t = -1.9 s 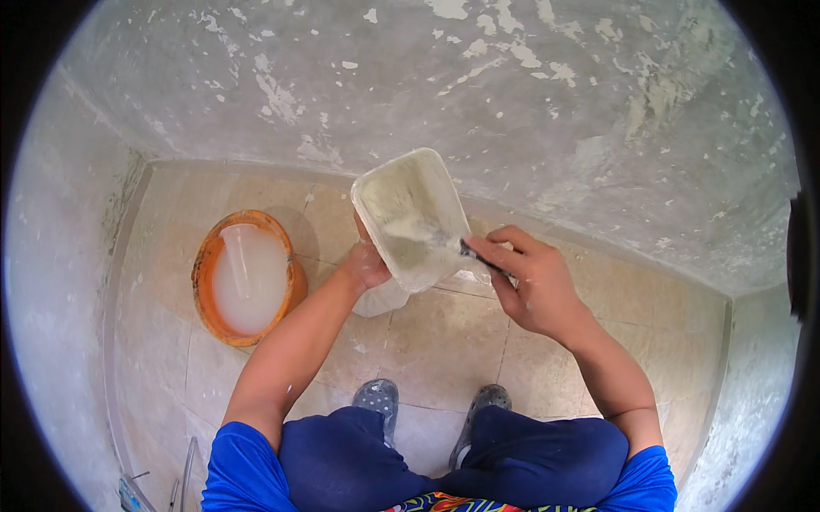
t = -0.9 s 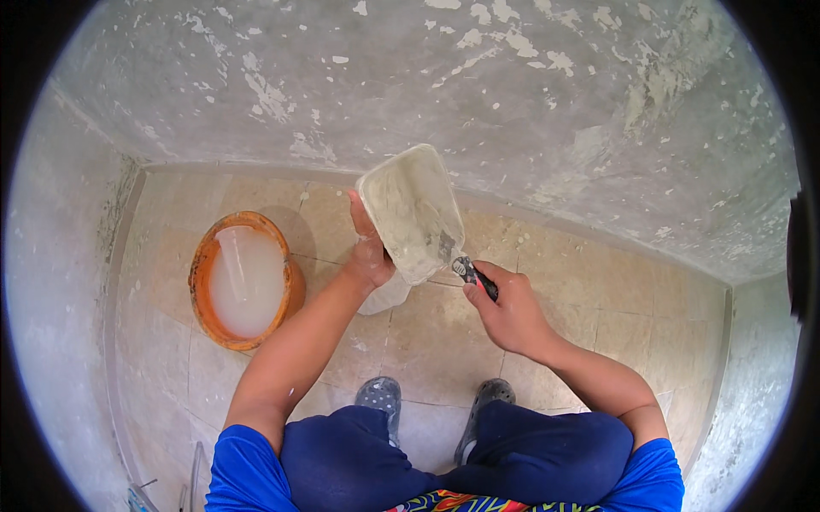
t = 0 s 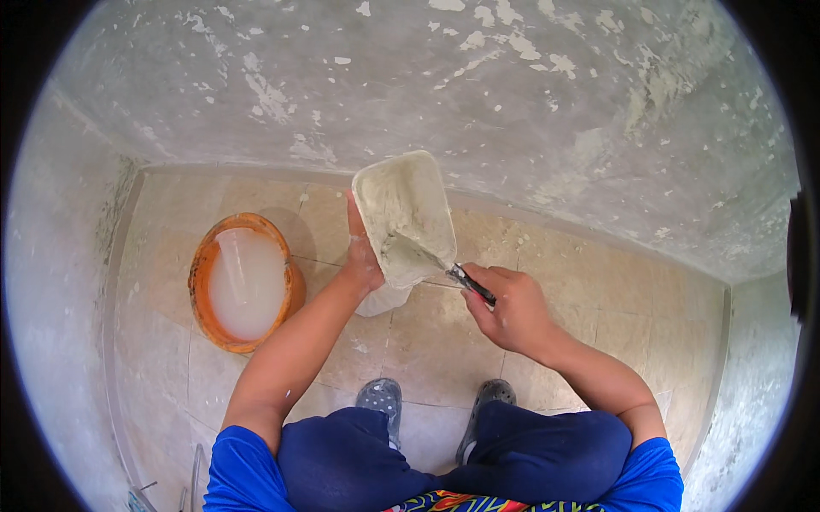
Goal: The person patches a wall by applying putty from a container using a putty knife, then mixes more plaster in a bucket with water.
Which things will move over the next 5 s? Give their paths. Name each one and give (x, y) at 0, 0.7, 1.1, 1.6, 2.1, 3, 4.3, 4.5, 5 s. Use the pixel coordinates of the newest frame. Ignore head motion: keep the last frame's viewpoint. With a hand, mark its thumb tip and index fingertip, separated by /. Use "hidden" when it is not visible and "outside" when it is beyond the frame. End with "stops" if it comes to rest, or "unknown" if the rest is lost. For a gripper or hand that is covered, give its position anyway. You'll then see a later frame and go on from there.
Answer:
white plastic putty container: (404, 219) (404, 220) (411, 223) (399, 220) (405, 218) (402, 219) (413, 224) (412, 217) (418, 233)
putty knife with black and red handle: (445, 265) (445, 262) (435, 261) (434, 266) (440, 261) (439, 263) (441, 225) (433, 241) (430, 238)
left hand: (344, 192)/(412, 181) (368, 203)/(413, 193) (357, 196)/(412, 192) (338, 192)/(401, 177) (349, 190)/(407, 178) (346, 191)/(406, 179) (355, 203)/(407, 190) (354, 193)/(416, 188) (360, 201)/(423, 198)
right hand: (471, 294)/(467, 271) (470, 286)/(467, 261) (455, 291)/(452, 274) (457, 293)/(458, 277) (464, 287)/(461, 271) (463, 290)/(460, 274) (462, 246)/(457, 264) (449, 264)/(446, 280) (443, 259)/(439, 271)

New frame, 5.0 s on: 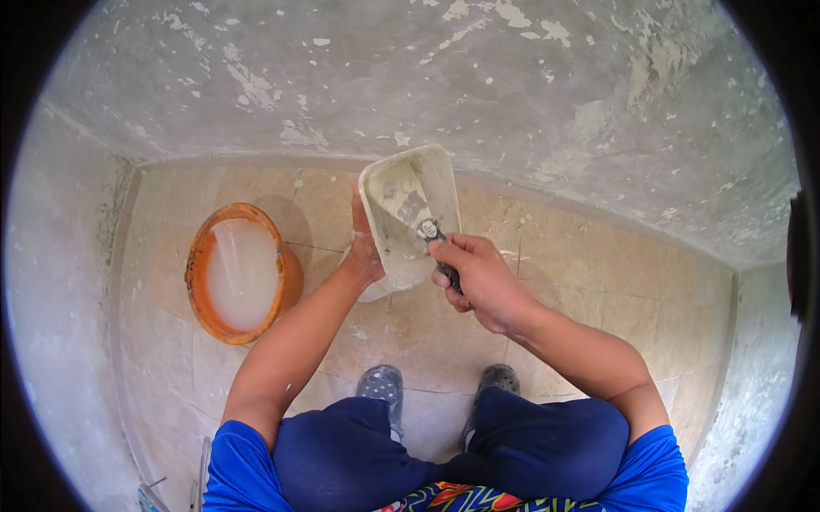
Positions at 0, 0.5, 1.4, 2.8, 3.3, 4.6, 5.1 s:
white plastic putty container: (410, 215) (402, 208) (375, 212) (387, 218) (394, 217) (385, 206) (382, 198)
putty knife with black and red handle: (420, 220) (414, 226) (417, 270) (412, 258) (420, 237) (422, 226) (413, 258)
left hand: (347, 185)/(415, 179) (348, 189)/(411, 187) (349, 188)/(388, 183) (329, 186)/(384, 177) (335, 187)/(399, 179) (327, 180)/(394, 173) (323, 182)/(377, 168)
right hand: (435, 243)/(431, 255) (428, 264)/(428, 243) (462, 282)/(439, 257) (436, 266)/(425, 279) (454, 261)/(440, 236) (460, 264)/(455, 234) (433, 279)/(429, 291)

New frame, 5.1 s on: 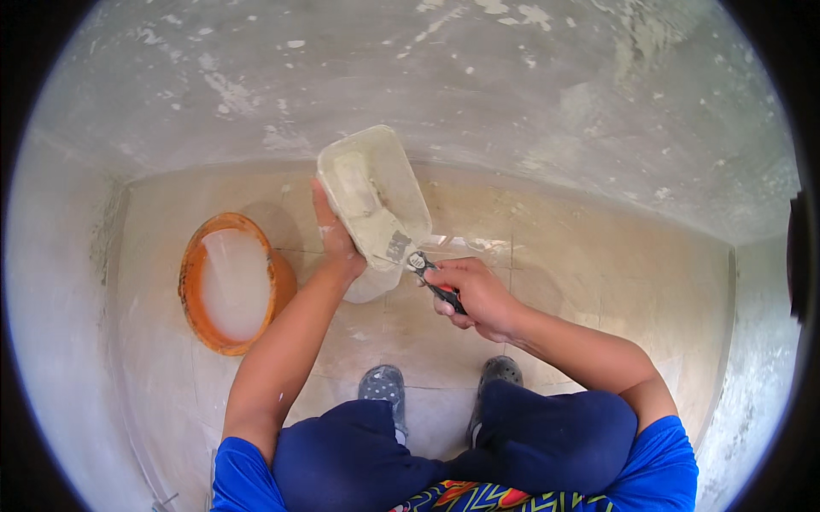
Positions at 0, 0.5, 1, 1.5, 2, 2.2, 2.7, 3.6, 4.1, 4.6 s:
white plastic putty container: (374, 196) (491, 205) (574, 242) (507, 214) (493, 218) (491, 216) (472, 207) (430, 190) (439, 196) (455, 207)
putty knife with black and red handle: (409, 255) (524, 237) (621, 274) (533, 280) (518, 218) (507, 233) (517, 202) (460, 249) (490, 210) (482, 197)
left hand: (314, 184)/(368, 167) (445, 164)/(499, 180) (543, 199)/(584, 219) (465, 170)/(521, 190) (450, 177)/(507, 195) (446, 177)/(501, 190) (426, 163)/(482, 182) (384, 167)/(432, 168) (384, 169)/(448, 170) (403, 171)/(464, 179)
right hand: (430, 275)/(427, 288) (532, 274)/(528, 262) (622, 323)/(633, 294) (562, 315)/(550, 283) (537, 273)/(537, 228) (527, 285)/(526, 242) (543, 235)/(536, 204) (479, 258)/(472, 274) (510, 245)/(510, 223) (508, 236)/(503, 202)

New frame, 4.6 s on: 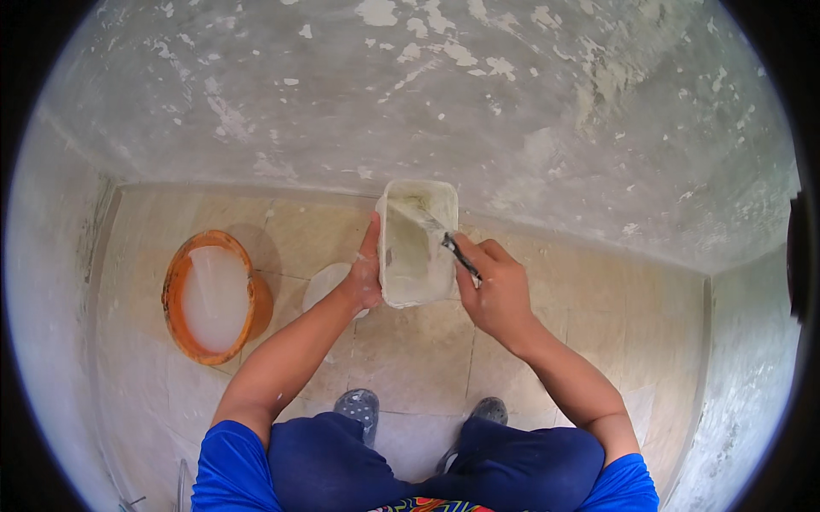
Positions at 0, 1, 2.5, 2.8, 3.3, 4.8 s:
putty knife with black and red handle: (441, 233) (428, 288) (448, 259) (450, 257) (447, 252) (457, 257)
left hand: (371, 207)/(428, 217) (368, 212)/(414, 216) (381, 218)/(427, 227) (381, 211)/(430, 226) (371, 216)/(414, 223) (369, 206)/(418, 210)
right hand: (463, 269)/(460, 238) (451, 300)/(450, 306) (492, 285)/(468, 261) (493, 281)/(467, 257) (489, 281)/(465, 258) (482, 286)/(474, 267)

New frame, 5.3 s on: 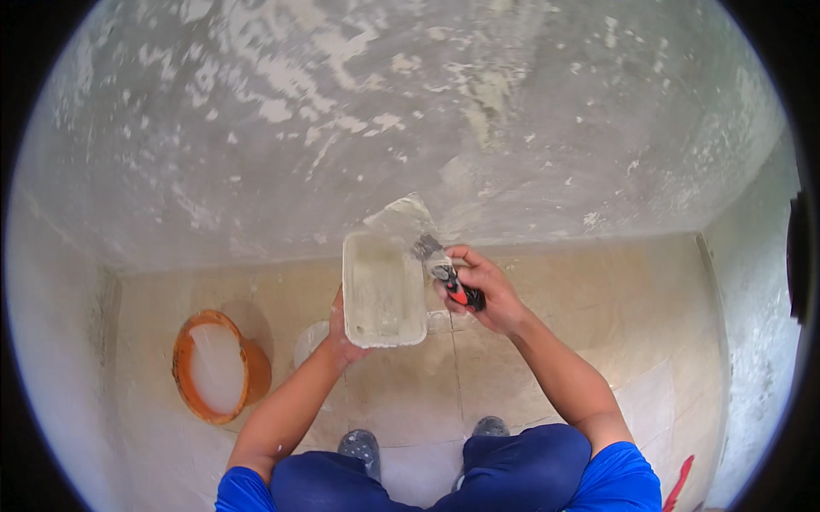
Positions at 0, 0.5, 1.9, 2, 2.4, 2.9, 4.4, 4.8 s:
white plastic putty container: (383, 289) (371, 297) (383, 296) (384, 300) (364, 297) (385, 294) (370, 297) (379, 297)
putty knife with black and red handle: (434, 260) (483, 198) (486, 255) (484, 239) (479, 234) (468, 199) (503, 256) (461, 244)
left hand: (351, 274)/(389, 267) (341, 288)/(374, 281) (350, 281)/(386, 277) (352, 280)/(388, 277) (333, 286)/(363, 280) (353, 276)/(387, 272) (336, 283)/(369, 280) (348, 280)/(382, 279)
right hand: (459, 283)/(435, 262) (487, 218)/(498, 203) (487, 269)/(492, 285) (483, 249)/(489, 264) (478, 239)/(475, 261) (465, 217)/(469, 239) (510, 263)/(519, 272) (470, 255)/(486, 261)

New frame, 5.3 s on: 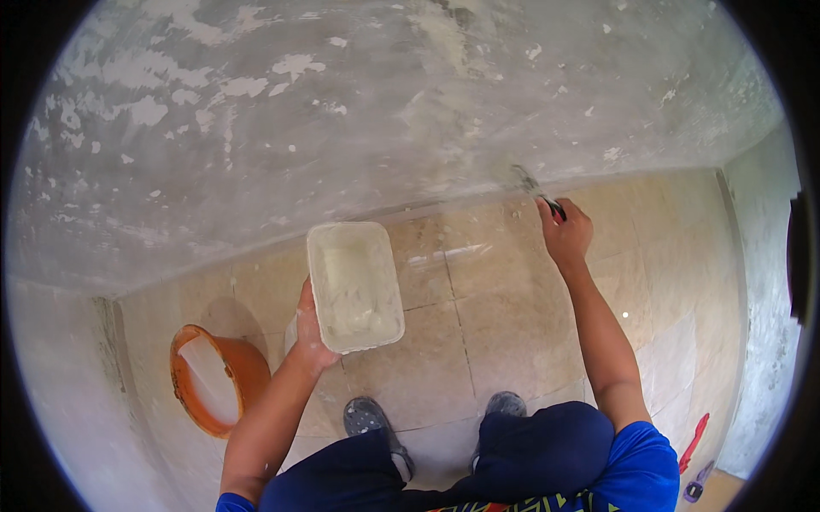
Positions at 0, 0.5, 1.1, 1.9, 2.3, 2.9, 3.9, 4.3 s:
white plastic putty container: (355, 287) (359, 288) (360, 289) (359, 298) (360, 306) (326, 341) (329, 351) (314, 344)
putty knife with black and red handle: (536, 191) (493, 165) (455, 191) (514, 211) (482, 167) (456, 186) (476, 183) (545, 191)
left hand: (316, 271)/(354, 259) (317, 271)/(360, 260) (319, 273)/(363, 262) (318, 277)/(360, 270) (320, 289)/(361, 279) (287, 333)/(325, 309) (277, 343)/(326, 321) (263, 343)/(309, 319)
right hand: (538, 203)/(552, 209) (495, 172)/(512, 183) (465, 199)/(486, 198) (520, 222)/(532, 228) (488, 175)/(499, 192) (468, 207)/(472, 218) (488, 189)/(504, 195) (556, 203)/(567, 208)

